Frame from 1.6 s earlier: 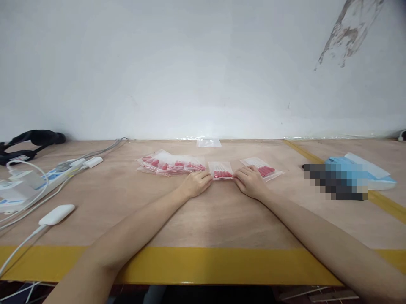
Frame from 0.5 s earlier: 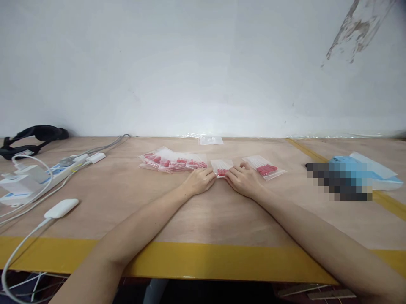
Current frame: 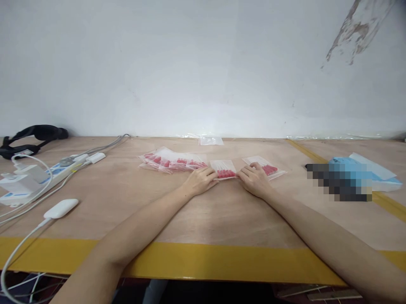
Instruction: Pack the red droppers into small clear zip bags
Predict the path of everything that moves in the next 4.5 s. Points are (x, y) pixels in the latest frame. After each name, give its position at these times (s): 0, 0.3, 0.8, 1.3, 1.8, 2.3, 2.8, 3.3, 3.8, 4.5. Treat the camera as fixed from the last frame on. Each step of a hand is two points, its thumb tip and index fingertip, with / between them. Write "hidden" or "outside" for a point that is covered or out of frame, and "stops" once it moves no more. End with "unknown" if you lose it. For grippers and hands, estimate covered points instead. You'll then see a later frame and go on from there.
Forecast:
clear zip bag of red droppers: (224, 170) (222, 168) (256, 159) (259, 163) stops
clear zip bag of red droppers: (197, 160) (197, 160) (200, 164) (217, 168) (214, 167) (216, 166) (215, 163) (216, 164) stops
left hand: (218, 179)/(216, 179) (218, 178)/(218, 176) (198, 169)/(202, 169) (216, 178)/(219, 171) (211, 176)/(209, 177) (219, 176)/(220, 176) (224, 175)/(223, 177) (223, 174)/(223, 173) (222, 173)/(221, 174) (209, 173)/(209, 174)
right hand: (241, 174)/(240, 178) (234, 176)/(233, 177) (272, 162)/(267, 162) (231, 180)/(231, 173) (229, 176)/(225, 177) (227, 174)/(227, 176) (227, 174)/(226, 175) (227, 173)/(225, 173) (228, 172)/(228, 174) (229, 173)/(230, 172)

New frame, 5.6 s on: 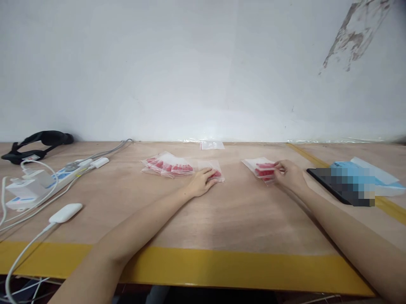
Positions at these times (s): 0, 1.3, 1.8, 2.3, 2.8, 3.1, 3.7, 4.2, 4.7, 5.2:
clear zip bag of red droppers: (211, 171) (214, 169) (215, 169) (215, 168) (216, 169) (215, 169) (217, 169) (258, 158) (263, 164) (263, 164)
clear zip bag of red droppers: (183, 165) (183, 165) (183, 165) (183, 165) (183, 165) (183, 165) (183, 165) (185, 166) (212, 170) (211, 170)
left hand: (216, 180)/(216, 171) (214, 182)/(215, 175) (217, 179)/(217, 178) (222, 178)/(221, 179) (213, 176)/(211, 178) (205, 175)/(202, 178) (209, 181)/(210, 170) (189, 172)/(190, 171) (214, 180)/(216, 170) (209, 182)/(210, 173)
right hand: (279, 170)/(276, 170) (227, 178)/(224, 179) (226, 177)/(225, 177) (226, 177)/(224, 178) (229, 176)/(227, 177) (230, 175)/(229, 177) (227, 174)/(225, 174) (272, 159)/(273, 161) (242, 179)/(241, 174) (221, 178)/(219, 179)

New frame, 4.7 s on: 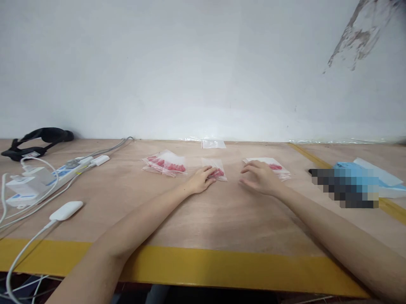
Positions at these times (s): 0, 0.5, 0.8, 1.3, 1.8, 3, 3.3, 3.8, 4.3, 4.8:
clear zip bag of red droppers: (214, 169) (212, 169) (213, 169) (215, 168) (215, 168) (215, 168) (216, 168) (219, 164) (262, 162) (264, 161)
clear zip bag of red droppers: (175, 164) (175, 164) (175, 164) (175, 164) (175, 164) (175, 164) (175, 164) (175, 164) (190, 169) (212, 172)
left hand: (216, 180)/(218, 169) (210, 181)/(211, 172) (208, 177)/(211, 174) (212, 178)/(211, 179) (211, 177)/(212, 177) (209, 174)/(208, 175) (205, 173)/(203, 175) (203, 175)/(201, 163) (206, 178)/(200, 174) (213, 186)/(211, 172)
right hand: (244, 179)/(243, 174) (222, 178)/(220, 178) (226, 179)/(223, 177) (227, 175)/(225, 177) (227, 175)/(225, 176) (229, 174)/(229, 176) (232, 173)/(232, 175) (229, 167)/(227, 168) (277, 163)/(275, 162) (221, 184)/(217, 178)

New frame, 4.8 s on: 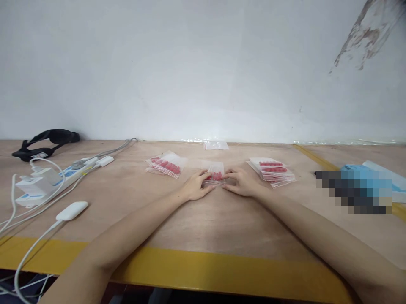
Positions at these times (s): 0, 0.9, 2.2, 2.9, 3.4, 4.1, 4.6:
clear zip bag of red droppers: (214, 173) (217, 171) (216, 170) (217, 170) (237, 157) (244, 163) (244, 163)
clear zip bag of red droppers: (174, 165) (174, 165) (174, 165) (174, 165) (176, 163) (214, 172) (212, 170)
left hand: (215, 187)/(214, 173) (213, 184)/(213, 179) (220, 177)/(219, 179) (206, 176)/(205, 179) (186, 165)/(184, 157) (215, 172)/(212, 169) (214, 185)/(217, 174)
right hand: (224, 186)/(220, 179) (229, 177)/(225, 178) (227, 176)/(225, 178) (231, 175)/(231, 177) (245, 157)/(242, 157) (244, 168)/(244, 169) (231, 181)/(221, 176)

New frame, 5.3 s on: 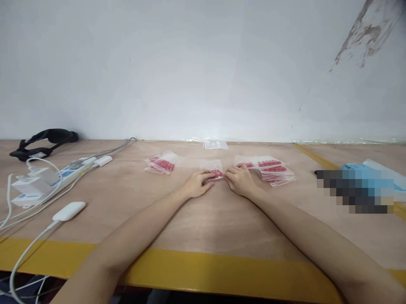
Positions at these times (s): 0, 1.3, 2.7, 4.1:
clear zip bag of red droppers: (213, 170) (214, 169) (238, 155) (246, 162)
clear zip bag of red droppers: (167, 162) (167, 162) (166, 161) (214, 169)
left hand: (214, 183)/(218, 175) (216, 177)/(214, 179) (172, 164)/(173, 169) (206, 178)/(206, 181)
right hand: (226, 175)/(225, 177) (225, 176)/(225, 178) (250, 159)/(246, 160) (228, 176)/(228, 178)

